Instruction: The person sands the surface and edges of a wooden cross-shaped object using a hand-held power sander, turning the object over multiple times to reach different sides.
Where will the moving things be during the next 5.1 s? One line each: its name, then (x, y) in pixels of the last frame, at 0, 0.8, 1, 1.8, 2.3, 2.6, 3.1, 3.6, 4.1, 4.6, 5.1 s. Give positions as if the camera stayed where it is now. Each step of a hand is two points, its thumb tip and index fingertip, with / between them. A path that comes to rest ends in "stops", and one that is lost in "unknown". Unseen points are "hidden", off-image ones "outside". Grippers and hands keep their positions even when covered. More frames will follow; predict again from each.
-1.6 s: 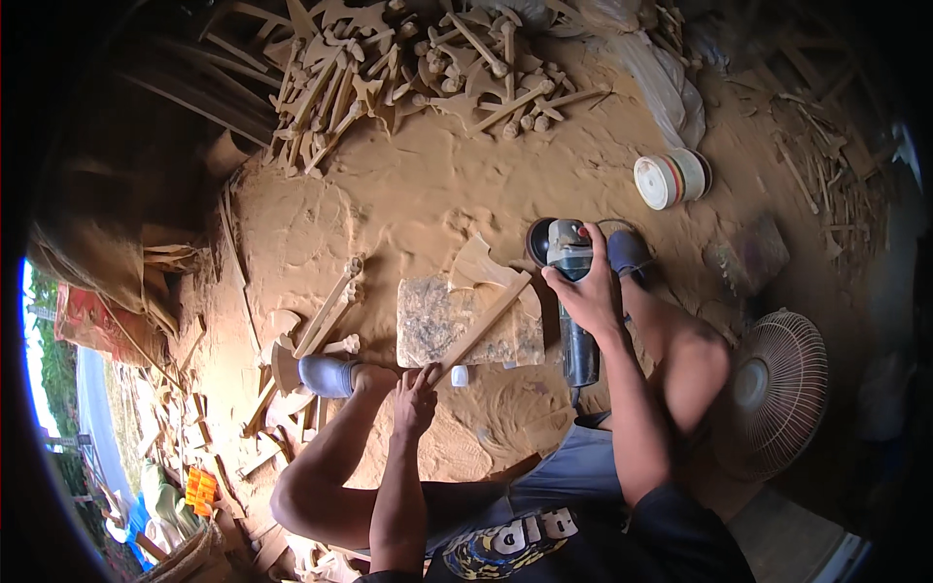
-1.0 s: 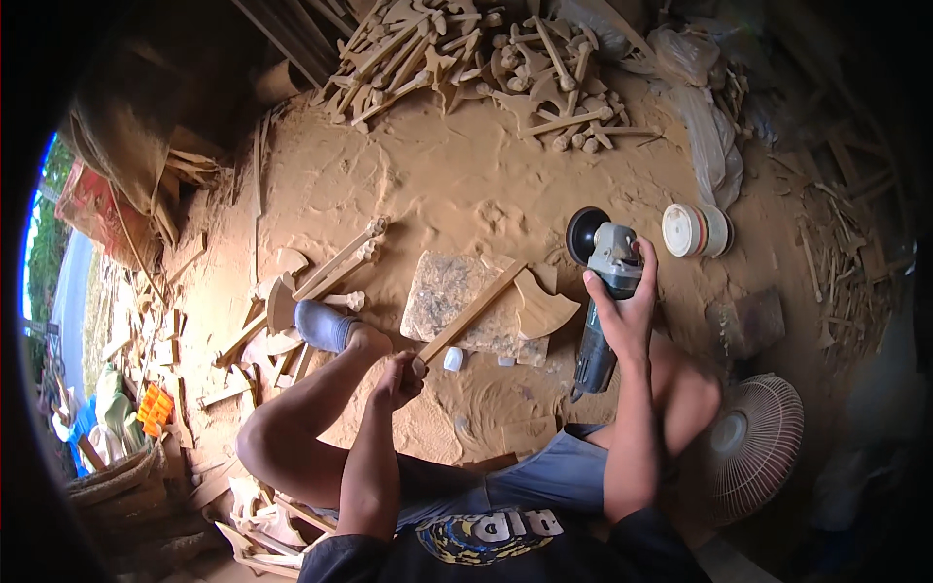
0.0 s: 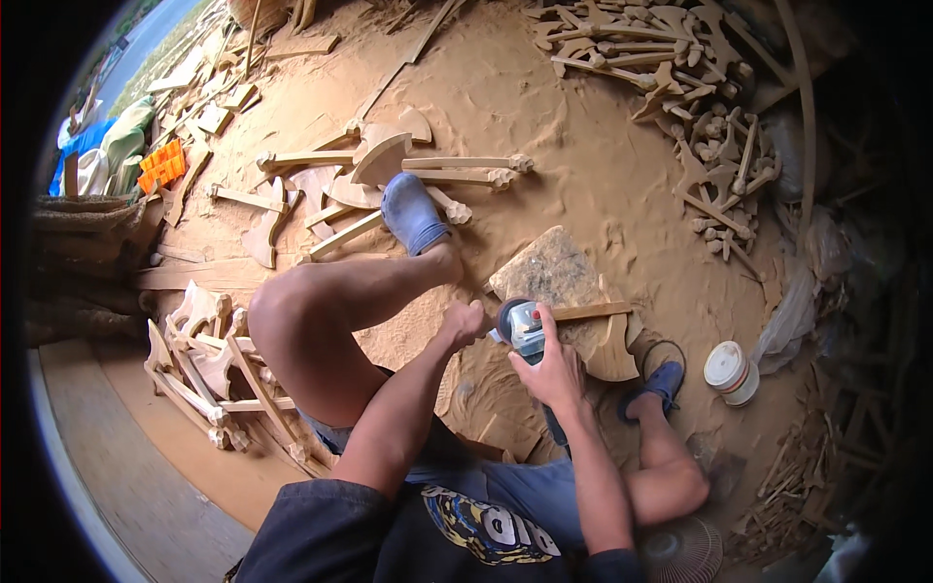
wooden toy axe: (574, 312) (551, 316) (579, 308) (516, 311) (548, 295) (530, 292) (536, 300) (587, 320) (565, 327) (550, 345) (548, 341)
hand-held power sander (angle grinder): (531, 345) (605, 333) (554, 334) (582, 329) (605, 329) (590, 328) (611, 316) (682, 384) (686, 412) (608, 376) (604, 373)
left hand: (479, 305)/(479, 327) (480, 304)/(476, 327) (469, 303)/(468, 327) (460, 300)/(459, 324) (461, 295)/(464, 320) (456, 290)/(459, 316) (454, 297)/(451, 321) (516, 314)/(503, 298) (542, 379)/(529, 394) (535, 391)/(522, 404) (533, 394)/(524, 400)
right hand: (515, 356)/(545, 301) (588, 338)/(624, 299) (546, 348)/(576, 299) (575, 341)/(608, 300) (595, 336)/(629, 303) (580, 347)/(616, 309) (598, 323)/(637, 296) (675, 344)/(711, 339) (699, 398)/(715, 388) (589, 374)/(638, 349) (584, 381)/(630, 351)

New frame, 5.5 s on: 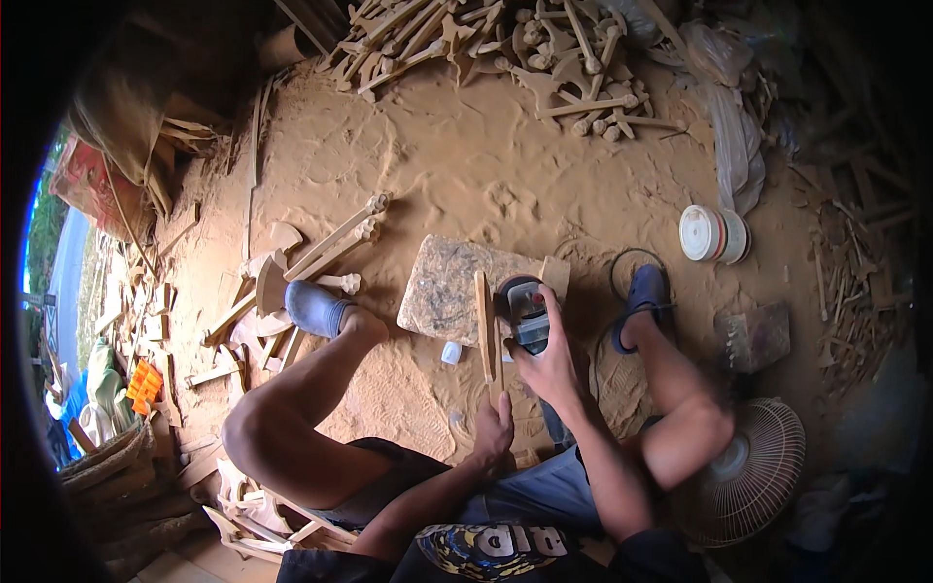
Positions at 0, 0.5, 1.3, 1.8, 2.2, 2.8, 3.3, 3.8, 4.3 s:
wooden toy axe: (491, 335) (492, 332) (488, 338) (487, 331) (469, 341) (446, 251) (468, 310) stops
hand-held power sander (angle grinder): (532, 331) (530, 303) (547, 350) (528, 357) (566, 347) (622, 310) (556, 325) (538, 334) (537, 333)
left hand: (505, 393)/(502, 402) (506, 392)/(503, 403) (501, 393)/(502, 406) (502, 391)/(506, 405) (382, 351)/(420, 337) (438, 263)/(435, 248) (480, 322)/(464, 311) stops
right hand: (517, 346)/(544, 287) (512, 314)/(541, 258) (525, 361)/(559, 306) (515, 376)/(541, 320) (542, 357)/(579, 303) (594, 321)/(638, 261) (536, 341)/(570, 281) (518, 346)/(548, 288) (519, 344)/(549, 288)

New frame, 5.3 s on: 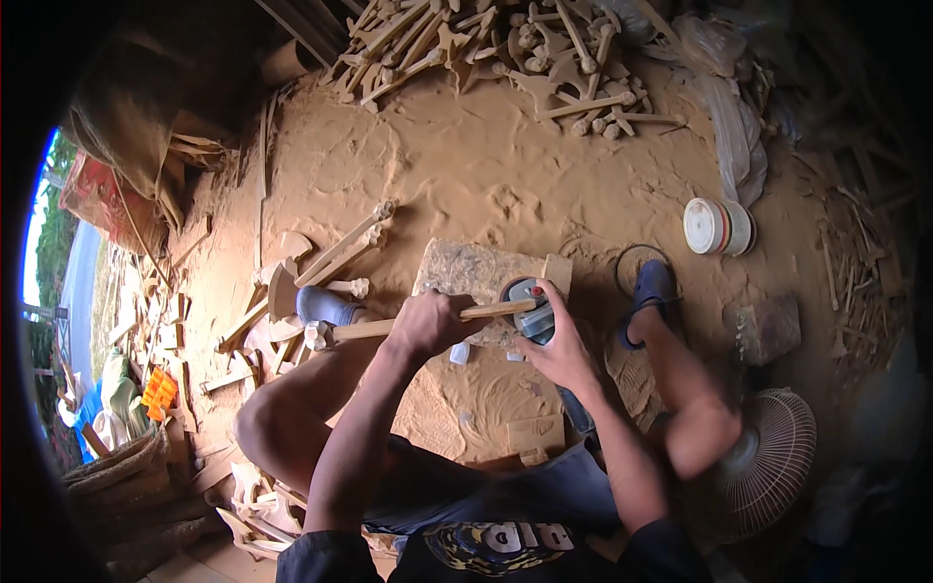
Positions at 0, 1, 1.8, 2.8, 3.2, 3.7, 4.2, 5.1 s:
wooden toy axe: (472, 312) (461, 278) (455, 276) (454, 269) (453, 265) (449, 273) (452, 274) (499, 288)
hand-held power sander (angle grinder): (538, 325) (537, 344) (522, 351) (515, 341) (507, 332) (524, 345) (535, 353) (530, 329)
left hand: (486, 323)/(469, 312) (454, 301)/(452, 274) (465, 304)/(458, 291) (472, 325)/(464, 310) (467, 331)/(466, 311) (461, 318)/(456, 303) (456, 308)/(453, 278) (486, 305)/(497, 281)
right hand: (524, 338)/(547, 278) (522, 359)/(544, 299) (509, 370)/(527, 306) (503, 361)/(519, 298) (499, 355)/(513, 292) (514, 363)/(526, 303) (526, 374)/(537, 314) (518, 355)/(528, 291)

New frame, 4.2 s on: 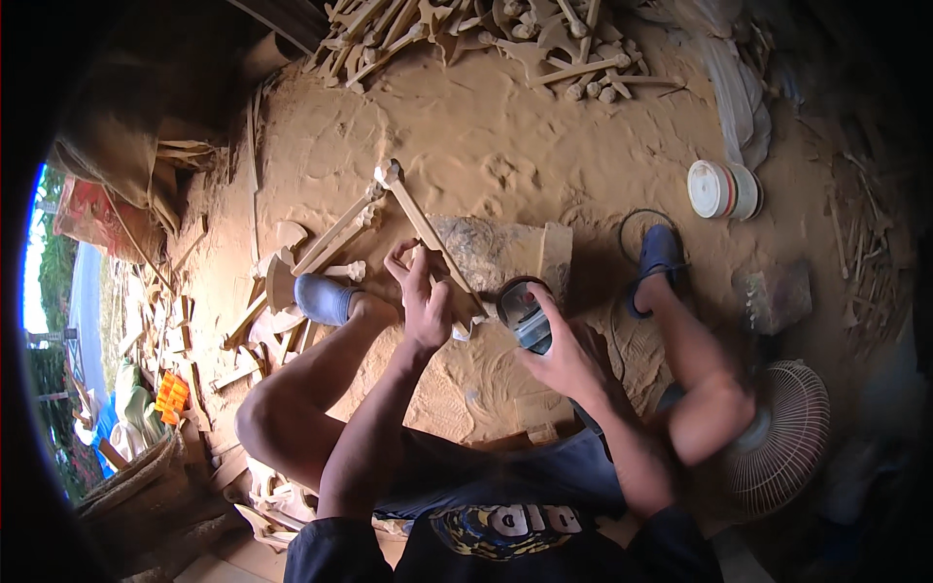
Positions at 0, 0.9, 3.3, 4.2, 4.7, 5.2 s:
wooden toy axe: (440, 251) (488, 263) (466, 275) (443, 240) (438, 317) (430, 339)
hand-held power sander (angle grinder): (532, 329) (524, 305) (649, 289) (655, 305) (655, 316) (666, 314)
left hand: (446, 287)/(442, 255) (474, 283)/(486, 256) (453, 275)/(460, 286) (475, 287)/(476, 257) (338, 237)/(360, 263) (351, 244)/(382, 251)
right hand: (523, 352)/(532, 288) (514, 333)/(522, 265) (626, 283)/(677, 234) (634, 287)/(681, 238) (667, 280)/(698, 239) (699, 281)/(663, 276)

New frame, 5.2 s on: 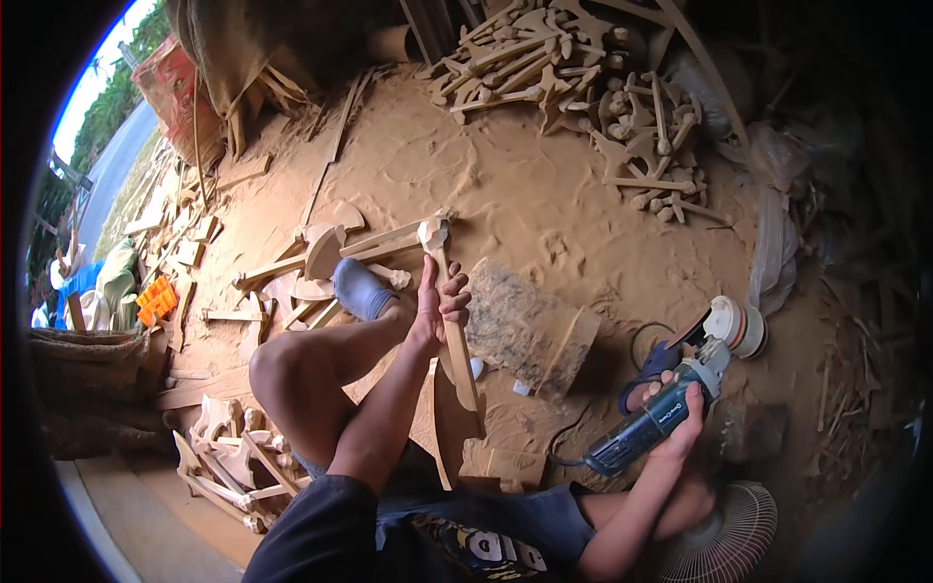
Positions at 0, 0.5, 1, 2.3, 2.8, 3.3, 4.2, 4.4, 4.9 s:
wooden toy axe: (459, 364) (486, 329) (512, 352) (521, 365) stops
hand-held power sander (angle grinder): (668, 405) (649, 406) (587, 400) (581, 365) (590, 370) (589, 394) (565, 411) (563, 408) (560, 396)
left hand: (425, 254)/(451, 272) (482, 247)/(470, 258) (509, 291)/(495, 280) (525, 311)/(503, 279) stops
right hand: (702, 385)/(674, 376) (651, 389)/(687, 367) (568, 408)/(605, 369) (570, 374)/(600, 339) (576, 378)/(609, 346) (574, 404)/(609, 367) (555, 424)/(586, 385) (554, 423)/(584, 383) (549, 407)/(582, 367)

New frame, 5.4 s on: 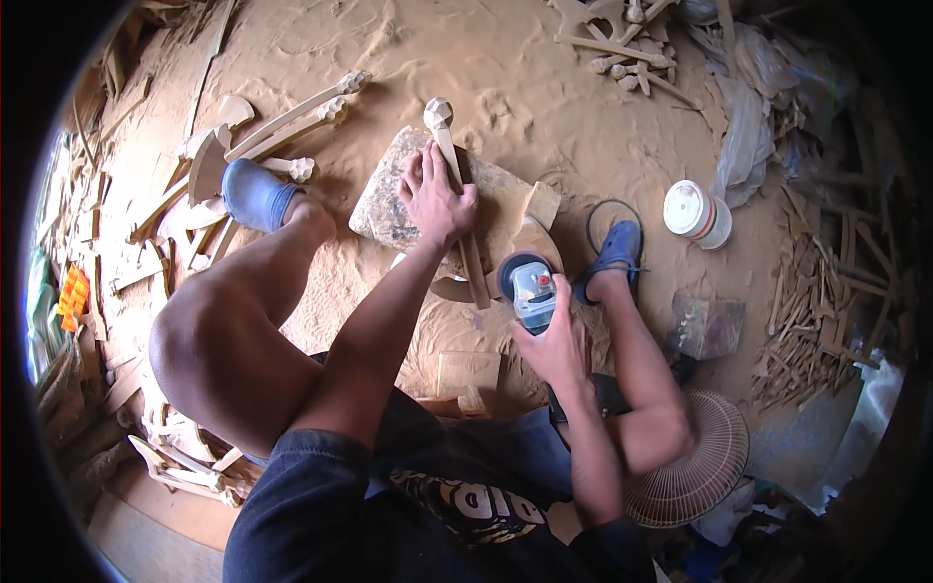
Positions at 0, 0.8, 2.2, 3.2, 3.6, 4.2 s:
wooden toy axe: (469, 255) (466, 249) (457, 245) (510, 248) (504, 245) (511, 249)
hand-held power sander (angle grinder): (535, 306) (554, 308) (599, 312) (648, 276) (585, 213) (605, 214)
left hand: (470, 189)/(430, 143) (468, 186)/(432, 142) (459, 183)/(423, 138) (505, 263)/(506, 232) (504, 260)/(499, 236) (503, 259)/(493, 241)
right hand: (521, 323)/(560, 274) (535, 320)/(581, 281) (583, 306)/(633, 294) (633, 258)/(678, 242) (552, 183)/(590, 146) (576, 179)/(609, 155)

